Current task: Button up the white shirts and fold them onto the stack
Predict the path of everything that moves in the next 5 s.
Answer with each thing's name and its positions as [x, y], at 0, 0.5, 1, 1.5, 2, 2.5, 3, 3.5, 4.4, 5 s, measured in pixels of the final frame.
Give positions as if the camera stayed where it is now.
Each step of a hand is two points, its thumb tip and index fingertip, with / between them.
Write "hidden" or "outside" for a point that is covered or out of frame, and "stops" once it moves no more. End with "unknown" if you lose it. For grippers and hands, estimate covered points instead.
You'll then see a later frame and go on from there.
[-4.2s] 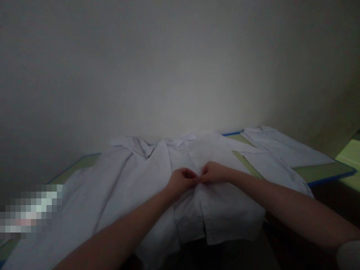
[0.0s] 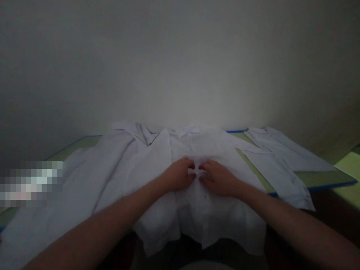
white long-sleeved shirt: [198, 175] [199, 177] [200, 177] [200, 178] [201, 179] [202, 181] [202, 183] [202, 184] [203, 186] [201, 189]
left hand: [195, 176]/[195, 172] [198, 203]/[196, 205] [198, 205]/[199, 205] [202, 209]/[203, 210] [204, 208]/[205, 210] [201, 215]/[200, 208] [200, 216]/[200, 212] [200, 219]/[198, 219] [200, 217]/[197, 222] [170, 250]/[165, 250]
right hand: [201, 179]/[200, 173] [205, 208]/[206, 202] [212, 198]/[215, 202] [219, 205]/[221, 211] [211, 210]/[212, 216] [213, 219]/[208, 225] [210, 218]/[208, 222] [211, 220]/[213, 225] [210, 216]/[210, 222] [214, 227]/[216, 232]

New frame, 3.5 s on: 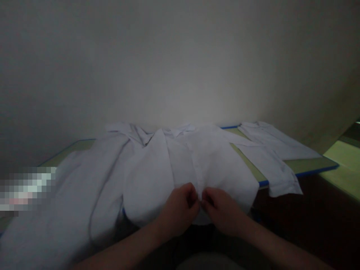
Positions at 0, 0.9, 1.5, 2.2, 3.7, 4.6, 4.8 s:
left hand: [195, 203]/[193, 203] [195, 201]/[193, 205] [170, 232]/[165, 232] [175, 144]/[171, 141] [188, 145]/[189, 148] [188, 145]/[186, 147] [191, 148]/[191, 148]
right hand: [205, 202]/[207, 206] [204, 199]/[205, 204] [208, 208]/[210, 212] [198, 141]/[192, 135] [196, 144]/[201, 144] [195, 148]/[195, 149] [195, 148]/[191, 145]

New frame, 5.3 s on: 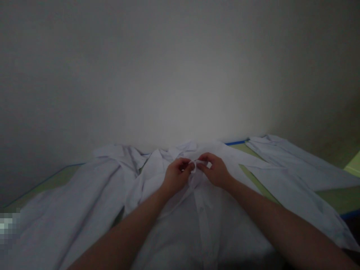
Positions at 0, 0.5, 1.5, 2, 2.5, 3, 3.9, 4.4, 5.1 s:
white long-sleeved shirt: [200, 204] [199, 206] [198, 208] [198, 209] [197, 210] [195, 211] [194, 212] stops
left hand: [193, 166]/[192, 166] [195, 170]/[192, 170] [193, 173]/[192, 170] [197, 182]/[192, 177] [192, 175]/[189, 172] [192, 174]/[188, 174] [193, 177]/[190, 172] [192, 178]/[191, 175] [195, 184]/[192, 172]
right hand: [199, 165]/[199, 161] [200, 168]/[200, 164] [200, 171]/[197, 170] [197, 177]/[191, 177] [198, 175]/[194, 174] [195, 178]/[189, 174] [195, 174]/[194, 172] [195, 176]/[193, 173] [195, 178]/[192, 175]

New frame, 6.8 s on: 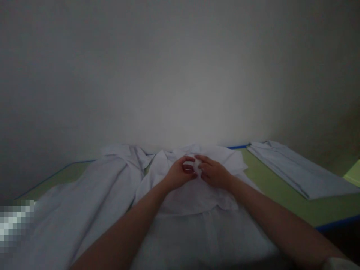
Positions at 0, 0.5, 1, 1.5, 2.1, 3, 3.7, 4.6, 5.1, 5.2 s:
white long-sleeved shirt: [205, 210] [205, 209] [204, 211] [202, 214] [201, 216] [199, 224] [197, 229] [194, 237] [193, 243] [193, 243]
left hand: [197, 175]/[195, 160] [197, 174]/[195, 160] [194, 176]/[190, 174] [195, 183]/[193, 182] [195, 182]/[191, 185] [192, 185]/[190, 188] [190, 191]/[188, 195] [188, 193]/[188, 189] [187, 194]/[187, 193] [187, 194]/[186, 193]
right hand: [202, 174]/[196, 168] [202, 177]/[198, 163] [200, 172]/[198, 171] [196, 181]/[199, 185] [196, 179]/[198, 182] [197, 187]/[194, 186] [197, 194]/[195, 194] [191, 194]/[192, 196] [190, 195]/[192, 198] [190, 200]/[190, 200]

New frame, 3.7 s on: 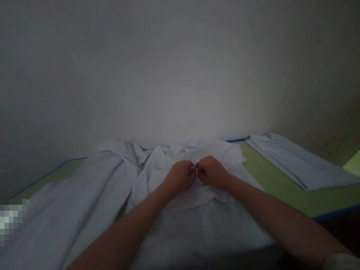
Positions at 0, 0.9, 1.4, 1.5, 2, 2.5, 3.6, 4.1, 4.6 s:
white long-sleeved shirt: [201, 202] [199, 209] [198, 213] [197, 213] [196, 219] [195, 229] [198, 234] [198, 220] [174, 236]
left hand: [194, 170]/[192, 174] [191, 172]/[192, 169] [191, 173]/[191, 172] [191, 173]/[190, 173] [184, 172]/[178, 170] [179, 184]/[175, 184] [148, 237]/[150, 220] [182, 171]/[179, 174] [182, 185]/[185, 180]
right hand: [201, 173]/[199, 173] [195, 173]/[196, 175] [194, 174]/[196, 177] [194, 178]/[194, 178] [196, 181]/[196, 180] [190, 193]/[192, 194] [239, 178]/[233, 179] unknown

